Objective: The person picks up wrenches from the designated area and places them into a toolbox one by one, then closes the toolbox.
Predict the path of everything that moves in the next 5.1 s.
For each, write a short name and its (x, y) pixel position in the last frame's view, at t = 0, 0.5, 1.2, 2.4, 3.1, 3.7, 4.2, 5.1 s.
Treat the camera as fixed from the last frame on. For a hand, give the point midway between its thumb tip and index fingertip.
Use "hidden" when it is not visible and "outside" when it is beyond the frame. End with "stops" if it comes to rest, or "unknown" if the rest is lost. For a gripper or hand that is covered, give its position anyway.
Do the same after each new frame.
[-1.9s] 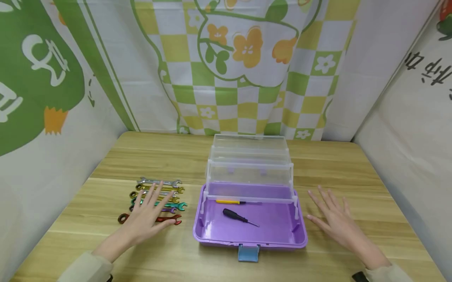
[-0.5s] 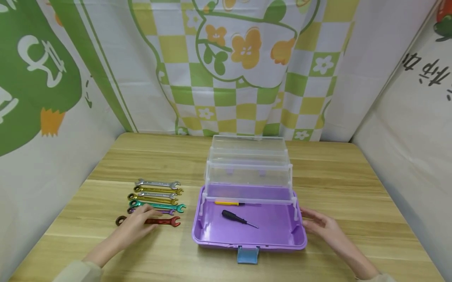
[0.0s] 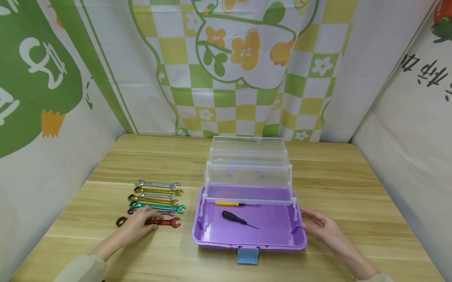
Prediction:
red wrench: (149, 222) (149, 222) (148, 223) (158, 206) (183, 188) (210, 179) (231, 178) (245, 185)
left hand: (157, 220) (156, 220) (157, 221) (164, 205) (188, 188) (212, 178) (233, 178) (248, 185)

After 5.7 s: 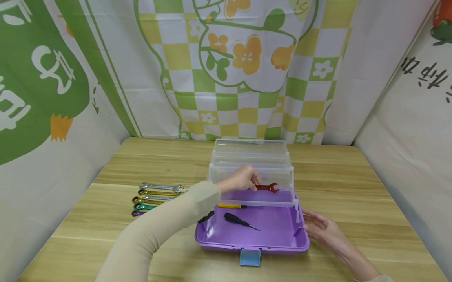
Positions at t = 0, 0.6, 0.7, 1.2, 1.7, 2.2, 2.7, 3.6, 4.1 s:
left hand: (252, 187) (249, 185) (249, 185) (248, 185) (249, 184) (229, 183) (202, 187) (171, 204) (160, 211)

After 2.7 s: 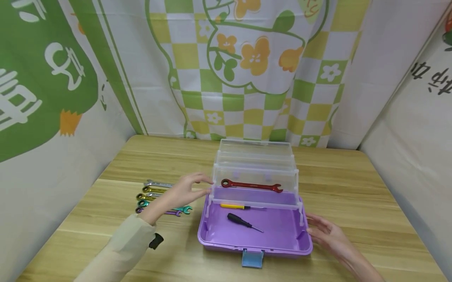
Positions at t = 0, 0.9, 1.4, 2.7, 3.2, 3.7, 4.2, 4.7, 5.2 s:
small purple wrench: (159, 212) (159, 212) (159, 212) (162, 211) (162, 212) (162, 213) (164, 207) (174, 201) (190, 191)
left hand: (206, 186) (175, 202) (164, 209) (160, 211) (159, 211) (159, 212) (159, 208) (167, 201) (178, 193)

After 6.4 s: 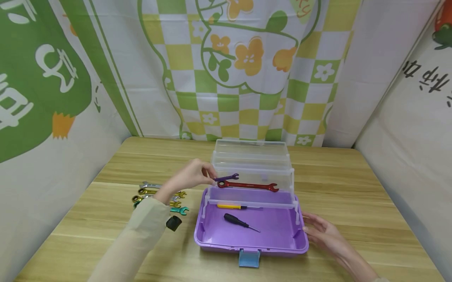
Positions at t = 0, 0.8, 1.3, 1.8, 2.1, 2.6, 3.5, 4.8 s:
small purple wrench: (217, 180) (245, 182) (248, 189) stops
left hand: (211, 181) (239, 183) (245, 189) (245, 191) (246, 191) (247, 190) (246, 188) (207, 186)

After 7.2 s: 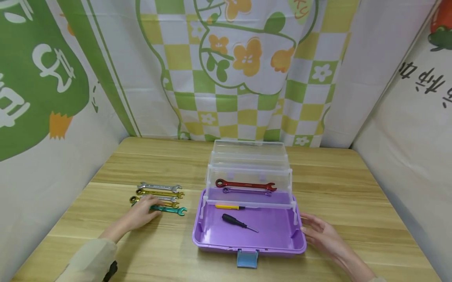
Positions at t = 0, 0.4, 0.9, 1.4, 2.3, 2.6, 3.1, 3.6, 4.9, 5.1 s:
teal green wrench: (160, 208) (160, 208) (160, 208) (160, 209) (160, 210) (159, 211) (159, 212) (163, 209) (170, 195) (174, 191)
left hand: (159, 207) (159, 207) (159, 208) (160, 208) (159, 209) (159, 210) (158, 211) (161, 209) (168, 196) (171, 193)

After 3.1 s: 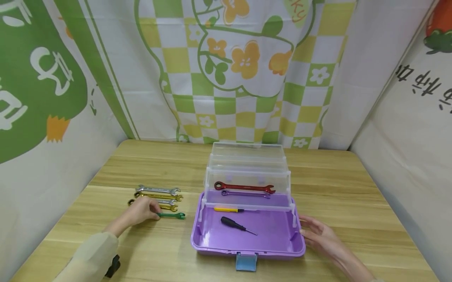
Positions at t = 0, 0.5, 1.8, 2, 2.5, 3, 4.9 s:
teal green wrench: (157, 215) (161, 212) (168, 198) (172, 194) (182, 189) (196, 185) (250, 192)
left hand: (157, 214) (160, 212) (166, 198) (169, 196) (180, 191) (193, 187) (245, 192)

